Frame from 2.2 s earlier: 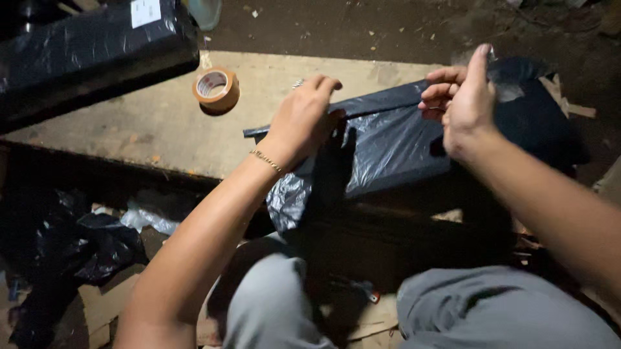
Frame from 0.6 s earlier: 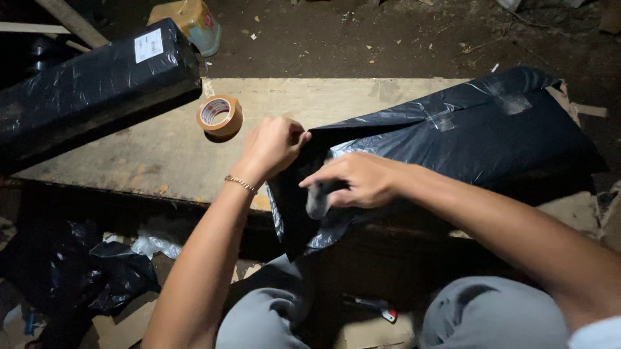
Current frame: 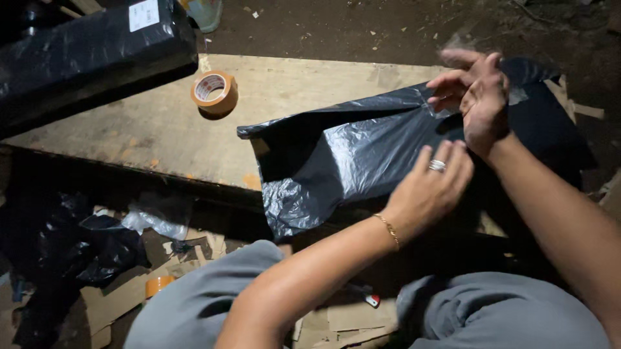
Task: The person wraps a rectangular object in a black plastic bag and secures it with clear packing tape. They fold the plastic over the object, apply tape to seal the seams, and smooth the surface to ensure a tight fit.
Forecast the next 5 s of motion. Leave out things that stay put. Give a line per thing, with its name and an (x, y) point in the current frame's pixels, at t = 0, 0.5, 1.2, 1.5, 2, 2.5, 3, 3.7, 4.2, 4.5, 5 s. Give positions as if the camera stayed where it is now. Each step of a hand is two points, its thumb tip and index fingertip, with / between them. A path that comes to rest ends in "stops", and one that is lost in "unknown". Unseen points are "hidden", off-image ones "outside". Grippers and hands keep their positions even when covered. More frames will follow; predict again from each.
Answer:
strip of clear tape: (461, 47) (464, 76) (445, 110) (436, 125) (421, 152) (380, 179) (313, 180) hidden hidden hidden hidden
left hand: (453, 186)/(463, 157) (349, 183)/(362, 151) (178, 172)/(178, 160) (263, 69)/(263, 47) (325, 118)/(325, 116) (321, 108)/(324, 107) (318, 105)/(322, 105) (343, 105)/(345, 79) (338, 111)/(339, 103) (345, 109)/(346, 103) (352, 101)/(343, 94)
right hand: (506, 60)/(451, 61) (499, 66)/(463, 66) (322, 185)/(312, 130) (294, 218)/(275, 177) (431, 158)/(411, 137) (370, 173)/(371, 118) (323, 172)/(345, 136) (294, 219)/(314, 190) (302, 244)/(293, 204) (383, 276)/(361, 194) (345, 164)/(361, 133)

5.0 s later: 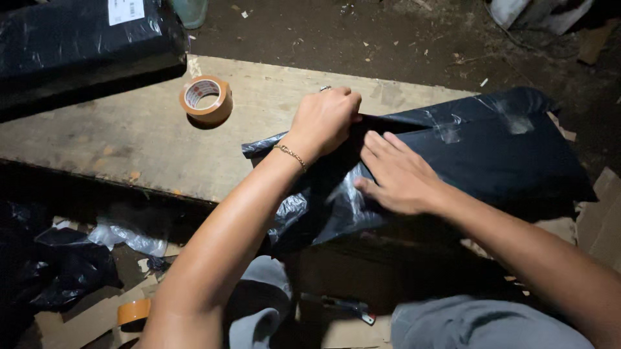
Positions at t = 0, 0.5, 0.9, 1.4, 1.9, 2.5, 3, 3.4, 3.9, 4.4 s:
strip of clear tape: hidden hidden hidden (489, 112) (471, 117) (457, 105) (422, 114) (407, 110) (416, 118) (394, 123)
left hand: (358, 119)/(349, 111) (348, 113)/(346, 109) (351, 123)/(343, 117) (432, 239)/(446, 191) (443, 236)/(460, 202) (453, 224)/(461, 177) (384, 176)/(366, 132) (341, 147)/(337, 117) (350, 160)/(355, 150) (355, 167)/(324, 154)
right hand: (351, 185)/(365, 152) (323, 185)/(348, 167) (290, 263)/(303, 232) (511, 107)/(506, 96) (488, 104)/(494, 98) (491, 97)/(479, 78) (432, 98)/(422, 93) (420, 101)/(411, 95) (427, 107)/(414, 101) (408, 104)/(395, 103)

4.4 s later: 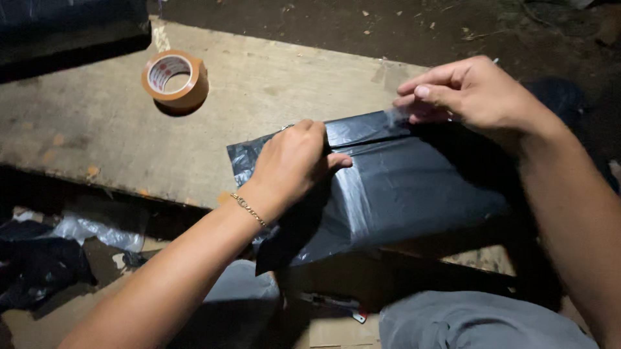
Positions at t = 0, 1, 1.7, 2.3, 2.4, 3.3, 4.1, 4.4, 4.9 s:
long box in loose black plastic bag: (417, 176) (418, 174) (420, 178) (424, 174) (426, 173) (424, 167) (424, 165) (416, 170) (425, 168)
strip of clear tape: (398, 113) (352, 132) (372, 119) (368, 116) (367, 114) (364, 129) (362, 129) (368, 109) (364, 129)
left hand: (351, 165)/(315, 148) (353, 162)/(317, 152) (437, 298)/(451, 225) (406, 196)/(371, 175) (402, 190)/(374, 156) (366, 223)/(330, 133) stops
right hand: (416, 91)/(401, 89) (391, 156)/(361, 133) (383, 128)/(376, 117) (379, 118)/(369, 110) (379, 117)/(369, 110) (389, 151)/(373, 140) (389, 151)/(373, 135) (393, 110)/(370, 105) (375, 139)/(371, 131)

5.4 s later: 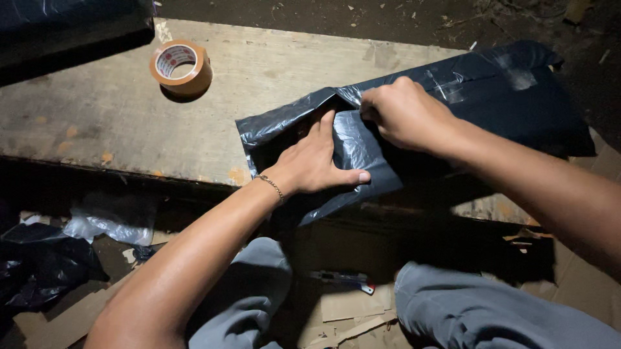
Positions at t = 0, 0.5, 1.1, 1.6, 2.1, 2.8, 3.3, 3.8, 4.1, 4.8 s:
long box in loose black plastic bag: (417, 129) (418, 128) (415, 129) (382, 125) (368, 127) (396, 114) (357, 125) stops
left hand: (366, 181)/(326, 108) (364, 180)/(325, 109) (364, 175)/(326, 106) (364, 163)/(327, 101) (351, 177)/(324, 159) (417, 65)/(391, 23) (390, 108)/(360, 55) (314, 170)/(298, 140) (272, 95)/(269, 94) (400, 122)/(380, 75)
right hand: (381, 120)/(366, 111) (373, 123)/(366, 116) (356, 107)/(364, 73) (339, 117)/(348, 70) (346, 137)/(349, 89) (354, 200)/(361, 178) (363, 96)/(361, 69) (327, 98)/(341, 44) (307, 148)/(304, 90) (331, 226)/(306, 207)

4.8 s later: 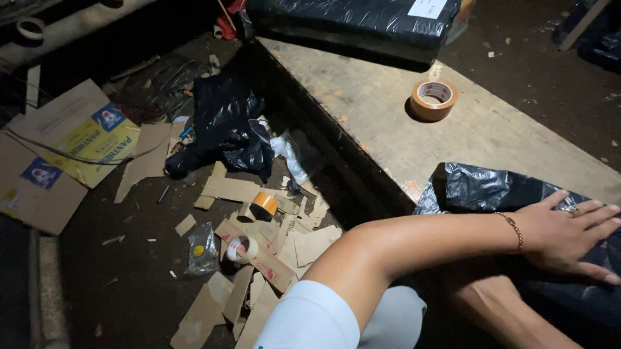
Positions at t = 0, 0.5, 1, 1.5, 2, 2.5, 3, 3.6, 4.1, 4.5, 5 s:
long box in loose black plastic bag: (543, 242) (547, 236) (554, 247) outside outside outside (606, 280) outside outside outside (579, 272)
left hand: (603, 277)/(614, 222) (560, 265)/(554, 255) (560, 203)/(570, 186) (560, 227)/(574, 194) (547, 284)/(589, 247) outside (546, 326)/(608, 280) (425, 234)/(458, 209) (432, 193)/(442, 150) (478, 190)/(501, 177) (450, 305)/(432, 291)
right hand: (444, 294)/(434, 262) (570, 206)/(578, 190) (548, 234)/(568, 204) (509, 312)/(553, 258) (508, 326)/(518, 306) (573, 278)/outside (551, 318)/(560, 294) (455, 323)/(454, 293) (458, 329)/(463, 323) (512, 331)/(502, 304) outside

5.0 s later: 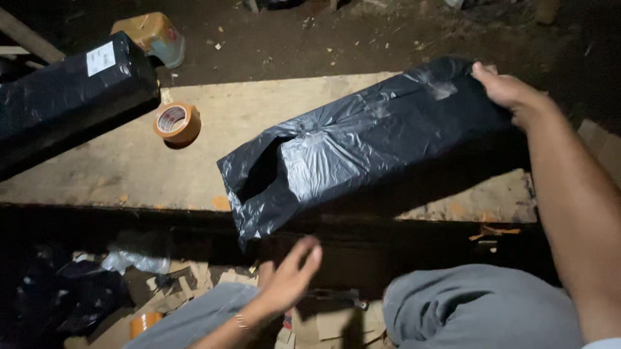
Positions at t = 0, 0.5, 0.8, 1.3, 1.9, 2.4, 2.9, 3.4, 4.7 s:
long box in loose black plastic bag: (374, 143) (379, 141) (395, 144) (416, 183) (390, 203) (356, 147) (353, 137) (352, 136) (363, 160)
strip of clear tape: (312, 136) (309, 137) (309, 137) (303, 146) (355, 123) (352, 76) (357, 82) (357, 88) hidden
left hand: (316, 252)/(308, 250) (312, 206)/(289, 200) (302, 203)/(283, 196) (285, 182)/(266, 186) (333, 105)/(317, 94) (330, 113)/(326, 90) (315, 187)/(310, 158) (322, 192)/(319, 164) (328, 94)/(330, 89)
right hand: (476, 66)/(489, 77) (456, 80)/(495, 70) (464, 89)/(465, 111) (509, 165)/(490, 180) (432, 269)/(413, 252) (349, 222)/(340, 219) (389, 176)/(397, 153) (377, 178)/(382, 139) (387, 86)/(380, 87)

